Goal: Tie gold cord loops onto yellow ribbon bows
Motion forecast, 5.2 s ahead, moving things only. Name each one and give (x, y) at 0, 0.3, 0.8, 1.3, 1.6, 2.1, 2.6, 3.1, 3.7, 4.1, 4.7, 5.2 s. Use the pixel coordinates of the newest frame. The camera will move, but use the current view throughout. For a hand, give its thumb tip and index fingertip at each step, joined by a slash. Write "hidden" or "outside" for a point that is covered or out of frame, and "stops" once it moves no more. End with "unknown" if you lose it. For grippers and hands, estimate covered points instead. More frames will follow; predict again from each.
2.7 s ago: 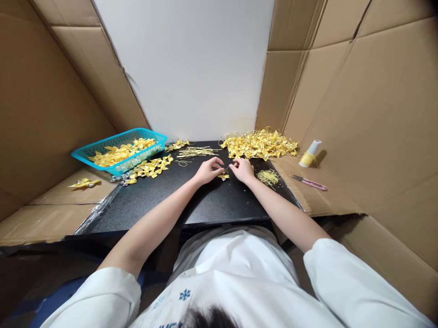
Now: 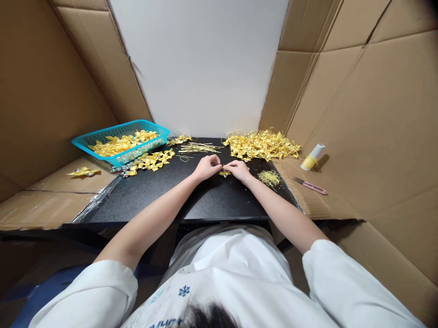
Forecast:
right hand: (223, 167)/(223, 168) (224, 166)/(223, 168) (224, 165)/(224, 167) (225, 165)/(224, 167) (224, 165)/(224, 167) (225, 164)/(224, 166) (225, 164)/(225, 166) (226, 164)/(226, 167) (228, 163)/(227, 165) (227, 161)/(227, 164) (243, 162)/(243, 160) (303, 183)/(305, 185)

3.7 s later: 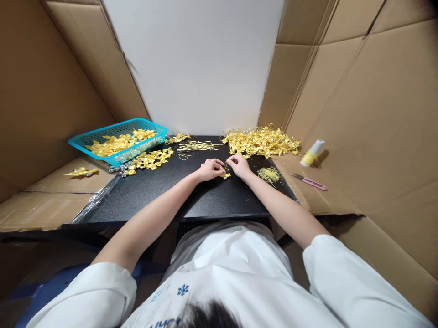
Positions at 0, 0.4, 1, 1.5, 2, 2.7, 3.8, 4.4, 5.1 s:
pink thread snips: (311, 182) (311, 182) (311, 182) (306, 179) (249, 170) (246, 172) (248, 168) (292, 172) (292, 172)
thin gold thread piece: (225, 168) (226, 167) (231, 168) (230, 166) (231, 167) (230, 167) (226, 163) (203, 157) (203, 157)
left hand: (224, 173)/(223, 175) (225, 173)/(223, 173) (227, 175)/(228, 172) (227, 174)/(229, 169) (228, 175)/(230, 166) (230, 178)/(233, 166) (225, 168)/(227, 158) (228, 174)/(222, 178) (226, 163)/(224, 172)
right hand: (227, 160)/(226, 163) (226, 159)/(226, 161) (242, 159)/(242, 157) (303, 179)/(304, 181) (247, 170)/(246, 174) (239, 172)/(243, 178) (244, 168)/(247, 172) (250, 165)/(255, 169) (228, 161)/(228, 164)

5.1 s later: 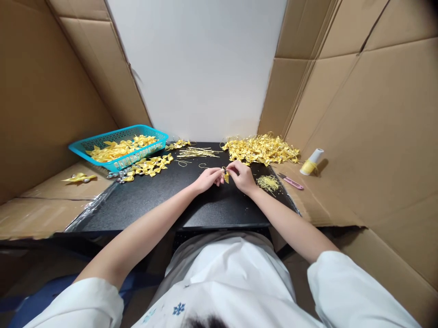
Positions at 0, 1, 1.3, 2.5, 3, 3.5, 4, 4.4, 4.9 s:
yellow ribbon bow with gold loop: (226, 176) (225, 173) (226, 173) (226, 166) (226, 171) (226, 172) (225, 172) (226, 176) (227, 169)
left hand: (226, 171)/(223, 179) (223, 177)/(219, 180) (222, 175)/(219, 179) (224, 171)/(220, 175) (224, 174)/(223, 178) (226, 173)/(223, 178) (227, 176)/(217, 176) (226, 185)/(221, 185) (226, 171)/(221, 181)
right hand: (227, 168)/(227, 172) (226, 174)/(226, 176) (227, 172)/(226, 174) (227, 164)/(228, 169) (228, 173)/(228, 175) (229, 168)/(232, 177) (230, 173)/(234, 181) (233, 178)/(236, 188) (231, 171)/(236, 179)

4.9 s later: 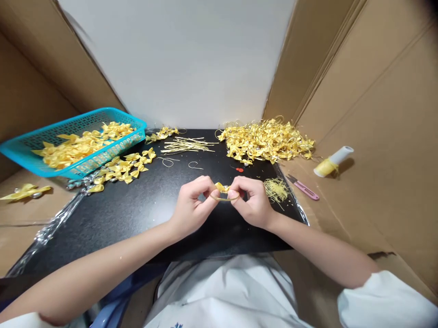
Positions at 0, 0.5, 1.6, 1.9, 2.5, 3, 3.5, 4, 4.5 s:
yellow ribbon bow with gold loop: (222, 188) (220, 185) (218, 190) (220, 184) (222, 182) (218, 187) (221, 182) (293, 139) hidden
left hand: (221, 190)/(214, 204) (216, 187)/(216, 190) (215, 190)/(216, 190) (215, 184)/(216, 187) (220, 184)/(214, 181) (209, 174)/(210, 171) (210, 177)/(208, 176) (209, 180)/(209, 181) (188, 171)/(189, 165)
right hand: (229, 192)/(235, 203) (225, 192)/(226, 193) (224, 187)/(220, 187) (223, 184)/(222, 184) (222, 180)/(223, 182) (217, 191)/(221, 187) (223, 184)/(226, 181) (288, 135)/(289, 131) (232, 172)/(230, 173)

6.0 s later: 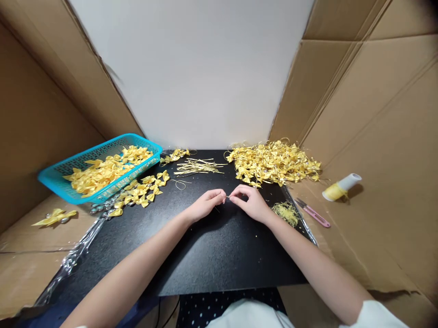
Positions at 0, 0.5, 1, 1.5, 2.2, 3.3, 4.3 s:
thin gold thread piece: (227, 196) (227, 196) (227, 200) (226, 202) (230, 204) stops
left hand: (227, 195)/(222, 204) (225, 195)/(221, 206) (228, 197)/(223, 208) (222, 193)/(223, 193) (233, 205)/(229, 208) (231, 205)/(228, 201) (232, 204)/(230, 206)
right hand: (230, 198)/(229, 200) (233, 199)/(231, 191) (231, 200)/(230, 201) (228, 207)/(229, 211) (230, 205)/(231, 204) stops

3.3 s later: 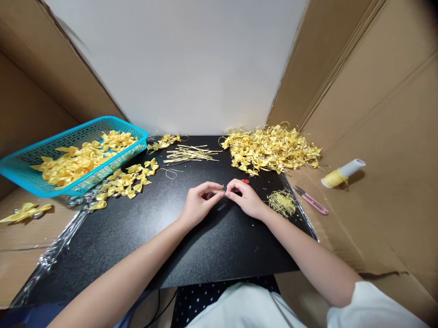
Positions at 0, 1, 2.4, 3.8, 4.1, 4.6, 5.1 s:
thin gold thread piece: (224, 192) (224, 195) (224, 194) (223, 198) (224, 199) (225, 202) (224, 196)
left hand: (226, 195)/(223, 191) (227, 193)/(225, 195) (224, 191)/(223, 189) (224, 192)/(223, 190) (223, 191)/(220, 190) (225, 198)/(222, 204) (221, 192)/(220, 203)
right hand: (225, 192)/(229, 196) (225, 194)/(228, 197) (228, 194)/(228, 191) (220, 200)/(224, 192) (224, 199)/(228, 192) stops

